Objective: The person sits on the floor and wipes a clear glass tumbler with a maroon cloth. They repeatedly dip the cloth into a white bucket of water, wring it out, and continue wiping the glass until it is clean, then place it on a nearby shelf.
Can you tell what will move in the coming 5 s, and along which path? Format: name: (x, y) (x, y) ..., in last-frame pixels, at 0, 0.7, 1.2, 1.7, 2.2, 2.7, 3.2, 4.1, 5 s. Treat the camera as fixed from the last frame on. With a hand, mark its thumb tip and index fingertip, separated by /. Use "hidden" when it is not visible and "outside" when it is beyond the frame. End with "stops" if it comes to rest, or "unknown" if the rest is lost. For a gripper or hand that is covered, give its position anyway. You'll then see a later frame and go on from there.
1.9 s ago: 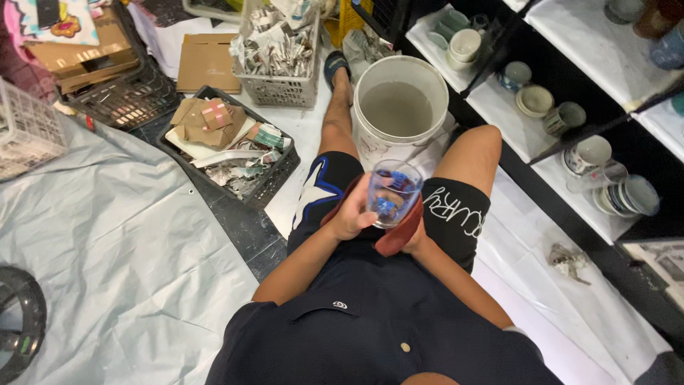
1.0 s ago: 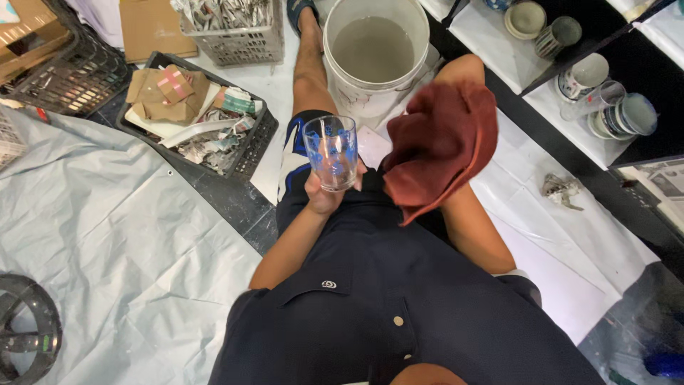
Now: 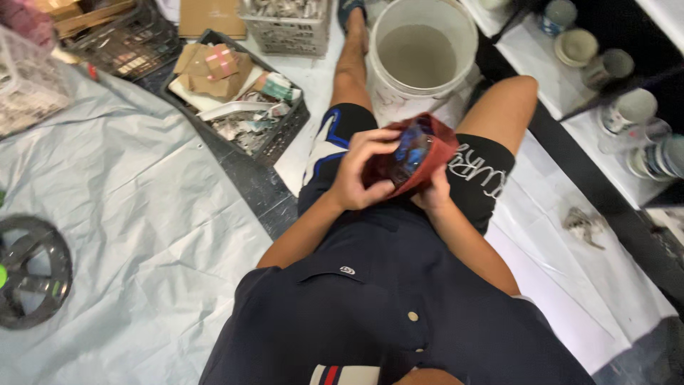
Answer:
short glass with blue pattern: (407, 154) hidden hidden (361, 195) (362, 188) hidden hidden (385, 155) outside
maroon cloth: (425, 155) (395, 163) (398, 175) (391, 185) (390, 183) (382, 166) (370, 179) (406, 147) (428, 110)
left hand: (392, 182)/(390, 147) (376, 177)/(374, 173) (394, 212)/(381, 205) (383, 213)/(378, 187) (379, 205)/(373, 156) (362, 176)/(367, 153) (361, 172)/(370, 157) (399, 171)/(413, 130) outside
right hand: (431, 173)/(415, 136) (391, 187)/(412, 149) (419, 171)/(394, 149) (414, 185)/(386, 159) (407, 183)/(383, 160) (372, 204)/(395, 180) (379, 192)/(385, 167) (420, 131)/(400, 124) (446, 83)/(423, 82)

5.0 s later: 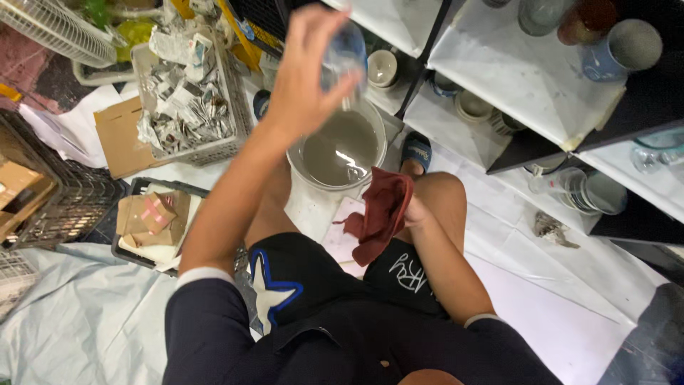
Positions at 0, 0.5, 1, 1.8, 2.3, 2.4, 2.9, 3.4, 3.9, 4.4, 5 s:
short glass with blue pattern: (344, 62) outside outside outside hidden hidden hidden hidden hidden hidden hidden
maroon cloth: (382, 212) (368, 198) (387, 187) (453, 225) (455, 221) (449, 221) (450, 184) (319, 295) (355, 335) outside (369, 340)
tall ribbed clear glass: hidden outside outside (512, 11) (517, 26) (511, 51) (338, 232) (310, 270) (344, 338) (341, 384) (342, 381)
right hand: (388, 184)/(368, 181) (385, 180)/(368, 175) (410, 169)/(376, 161) (497, 208)/(451, 192) (494, 201)/(459, 183) (493, 201)/(452, 180) (502, 175)/(462, 151) (334, 304)/(315, 290) (358, 366)/(321, 322) outside/(329, 355) (352, 377)/(347, 325)

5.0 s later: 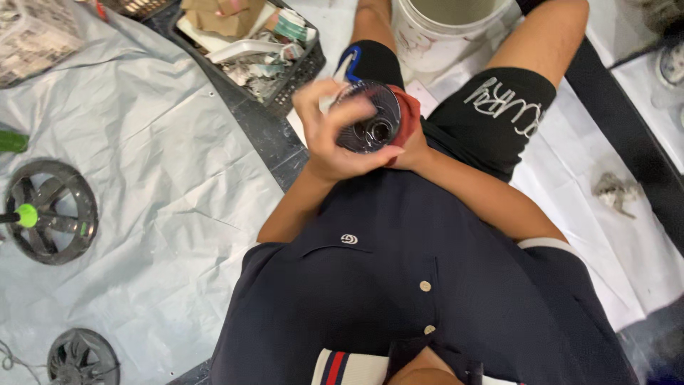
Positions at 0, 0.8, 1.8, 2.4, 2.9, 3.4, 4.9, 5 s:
maroon cloth: (404, 118) (377, 140) (406, 138) (422, 98) (394, 108) (464, 119) (418, 142) (420, 138)
tall ribbed clear glass: (368, 120) (335, 126) (370, 106) (309, 111) (351, 119) (424, 122) (379, 135) (381, 123)
left hand: (398, 143)/(361, 109) (353, 164)/(360, 89) (382, 153)/(370, 91) (334, 149)/(302, 89) (372, 134)/(358, 88) (392, 135)/(423, 97) (345, 150)/(351, 87) (335, 130)/(343, 68)
right hand: (364, 154)/(391, 89) (354, 173)/(344, 134) (354, 142)/(363, 112) (478, 67)/(443, 60) (385, 170)/(401, 103) (435, 145)/(425, 112) (422, 187)/(409, 135) (430, 180)/(410, 130)

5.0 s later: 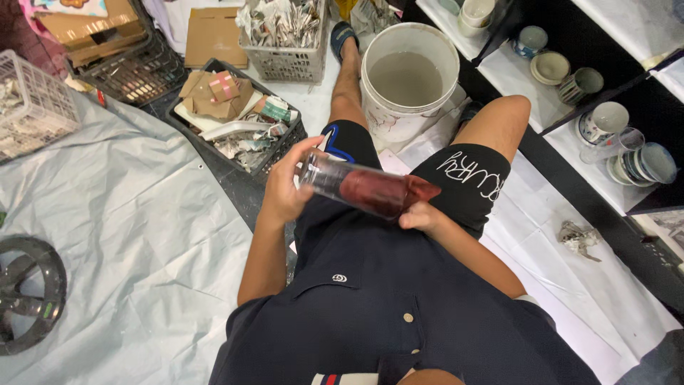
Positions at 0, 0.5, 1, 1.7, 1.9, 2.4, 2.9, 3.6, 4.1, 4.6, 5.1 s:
maroon cloth: (385, 192) (374, 203) (387, 191) (385, 189) (389, 188) (397, 163) (386, 164) (397, 143) (391, 147) (383, 145) (382, 145)
tall ribbed clear glass: (351, 183) (339, 172) (352, 181) (362, 164) (364, 164) (376, 147) (361, 142) (373, 129) (365, 127) (360, 127) (357, 127)
left hand: (315, 186)/(316, 140) (309, 146)/(316, 131) (340, 187)/(341, 153) (359, 160)/(370, 159) (360, 160)/(368, 147) (370, 147)/(377, 136) (354, 128)/(380, 129) (368, 124)/(381, 121) (363, 119)/(376, 123) (356, 122)/(366, 112) (358, 110)/(368, 113)
right hand: (399, 226)/(376, 187) (341, 230)/(336, 178) (453, 201)/(377, 157) (358, 220)/(365, 189) (362, 207)/(363, 169) (392, 155)/(383, 144) (361, 176)/(358, 148) (378, 149)/(378, 132) (364, 163)/(367, 134) (375, 170)/(370, 139) (378, 160)/(368, 145)

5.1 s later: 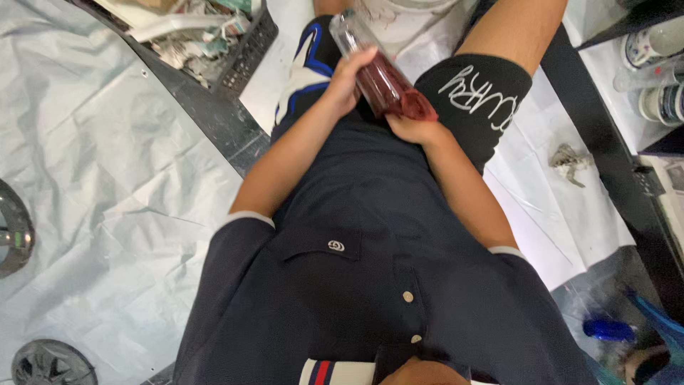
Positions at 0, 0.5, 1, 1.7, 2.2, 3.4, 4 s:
maroon cloth: (395, 92) (389, 98) (393, 86) (392, 94) (387, 86) (451, 72) (492, 27)
tall ribbed clear glass: (368, 64) (356, 52) (373, 58) (370, 53) (359, 57) (377, 105) (423, 61)
left hand: (371, 46)/(385, 49) (354, 54)/(370, 36) (365, 64)/(382, 43) (364, 40)/(380, 50) (365, 52)/(379, 47) (391, 35)/(410, 60) (448, 16)/outside
right hand: (387, 110)/(377, 88) (370, 88)/(361, 66) (389, 100)/(374, 66) (388, 78)/(378, 57) (372, 98)/(367, 67) (434, 47)/(436, 36) outside

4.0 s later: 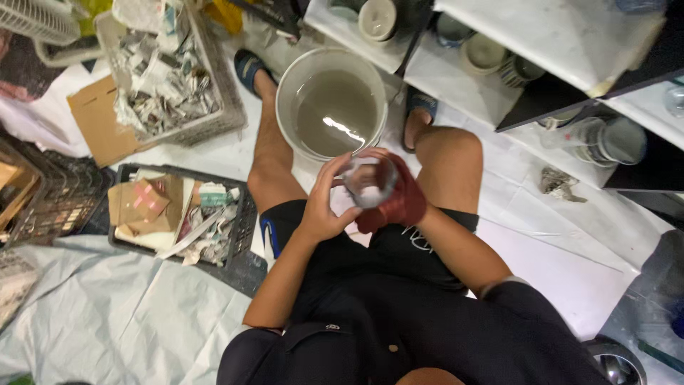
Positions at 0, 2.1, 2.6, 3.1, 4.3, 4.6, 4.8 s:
maroon cloth: (398, 199) (388, 126) (414, 148) (428, 137) (317, 241) (320, 244) (330, 246)
tall ribbed clear glass: (370, 182) outside outside hidden hidden hidden hidden
tall clear glass tumbler: hidden outside hidden hidden hidden (324, 219) (363, 251)
left hand: (361, 209)/(348, 167) outside unknown
right hand: (386, 179)/(365, 160) (374, 134)/(370, 100) (428, 123)/(412, 121) (444, 115)/(427, 118) (337, 257)/(324, 211) (369, 220)/(340, 217) (351, 212)/(345, 201)

